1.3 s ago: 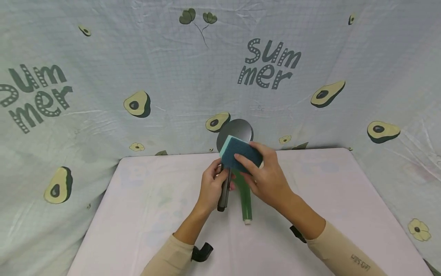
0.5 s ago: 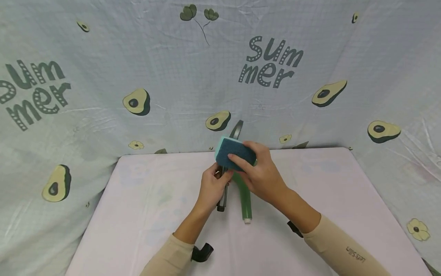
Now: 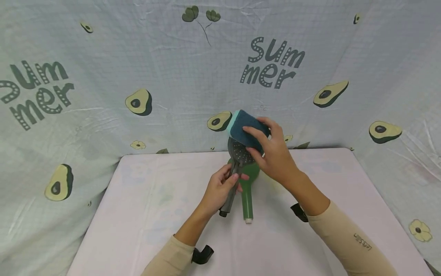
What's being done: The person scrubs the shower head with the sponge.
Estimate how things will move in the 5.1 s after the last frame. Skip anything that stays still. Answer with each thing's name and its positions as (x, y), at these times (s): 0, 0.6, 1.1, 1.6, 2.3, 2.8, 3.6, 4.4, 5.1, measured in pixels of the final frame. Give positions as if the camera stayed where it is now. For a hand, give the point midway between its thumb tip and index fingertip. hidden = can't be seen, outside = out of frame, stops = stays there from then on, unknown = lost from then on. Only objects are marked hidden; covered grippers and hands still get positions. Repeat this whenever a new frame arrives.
gray shower head: (238, 159) (241, 166) (239, 166) (237, 165) (234, 162) (233, 163) (229, 159) (226, 159) (219, 149)
blue and teal sponge: (247, 130) (236, 150) (240, 145) (239, 141) (246, 130) (245, 145) (258, 129) (247, 129) (233, 157)
left hand: (237, 168) (240, 172) (240, 174) (239, 174) (234, 172) (232, 172) (231, 171) (228, 170) (225, 165)
right hand: (243, 140) (233, 161) (238, 152) (237, 151) (243, 141) (242, 156) (255, 140) (243, 141) (233, 165)

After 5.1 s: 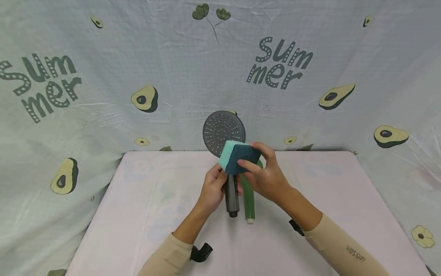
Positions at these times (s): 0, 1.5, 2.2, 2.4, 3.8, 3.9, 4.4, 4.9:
gray shower head: (225, 149) (228, 159) (229, 158) (227, 167) (242, 148) (245, 142) (238, 143) (230, 157)
blue and teal sponge: (239, 157) (255, 131) (255, 131) (240, 146) (234, 163) (235, 158) (233, 156) (247, 135)
left hand: (230, 164) (222, 169) (222, 166) (226, 169) (227, 172) (227, 169) (228, 170) (225, 164)
right hand: (239, 165) (253, 139) (250, 142) (239, 155) (231, 171) (233, 166) (231, 165) (243, 144)

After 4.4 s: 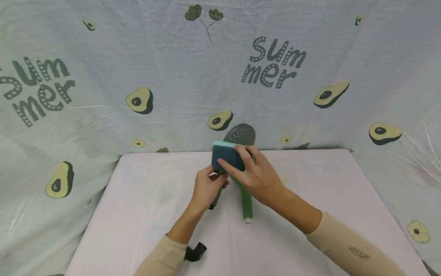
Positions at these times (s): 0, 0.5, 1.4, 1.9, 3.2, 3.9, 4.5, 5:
gray shower head: (234, 143) (226, 157) (224, 167) (222, 165) (219, 137) (226, 145) (225, 141) (229, 147)
blue and teal sponge: (229, 156) (243, 134) (264, 141) (256, 154) (233, 194) (250, 149) (237, 189) (239, 168)
left hand: (225, 170) (221, 164) (225, 170) (214, 154) (209, 125) (215, 131) (215, 129) (218, 132)
right hand: (227, 165) (238, 144) (259, 149) (252, 163) (231, 198) (245, 159) (233, 193) (235, 176)

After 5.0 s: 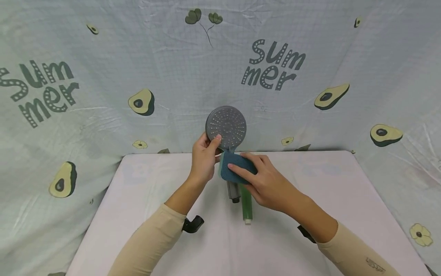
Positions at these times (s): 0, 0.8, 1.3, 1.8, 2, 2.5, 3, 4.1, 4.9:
gray shower head: (228, 148) (225, 145) (226, 146) (227, 151) (229, 152) (226, 150) (227, 151) (225, 152) (217, 147)
blue and teal sponge: (238, 169) (239, 190) (238, 170) (238, 185) (237, 169) (233, 185) (233, 176) (240, 151) (236, 185)
left hand: (217, 133) (216, 132) (217, 134) (219, 137) (222, 138) (221, 137) (220, 136) (212, 139) (209, 137)
right hand: (234, 177) (236, 195) (234, 178) (236, 188) (235, 177) (234, 192) (233, 181) (239, 157) (236, 190)

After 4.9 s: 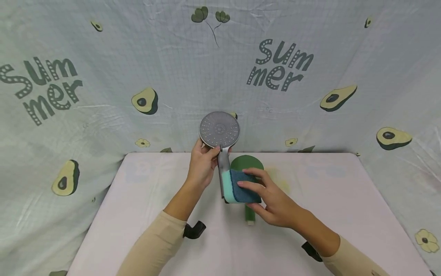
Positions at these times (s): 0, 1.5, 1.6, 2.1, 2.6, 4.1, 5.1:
gray shower head: (222, 148) (215, 145) (217, 145) (212, 145) (217, 152) (234, 160) (229, 155)
blue and teal sponge: (241, 187) (242, 193) (235, 196) (255, 184) (257, 183) (254, 148) (242, 176)
left hand: (213, 138) (203, 135) (205, 135) (201, 136) (220, 145) (228, 153) (219, 147)
right hand: (241, 192) (240, 199) (235, 206) (254, 191) (255, 189) (249, 157) (239, 181)

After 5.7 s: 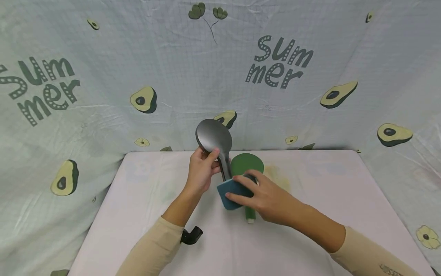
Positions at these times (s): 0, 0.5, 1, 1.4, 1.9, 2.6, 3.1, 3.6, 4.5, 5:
gray shower head: (222, 152) (220, 150) (217, 147) (219, 149) (219, 147) (218, 147) (221, 149) (219, 148) (213, 147) (213, 146)
blue and teal sponge: (236, 192) (230, 172) (232, 189) (235, 188) (235, 150) (251, 186) (240, 158) (246, 173) (236, 194) (251, 184)
left hand: (214, 145) (213, 144) (207, 142) (208, 143) (213, 145) (206, 138) (213, 144) (208, 141) (201, 140) (201, 138)
right hand: (236, 197) (228, 181) (232, 197) (233, 191) (233, 153) (253, 186) (239, 160) (247, 173) (236, 199) (249, 188)

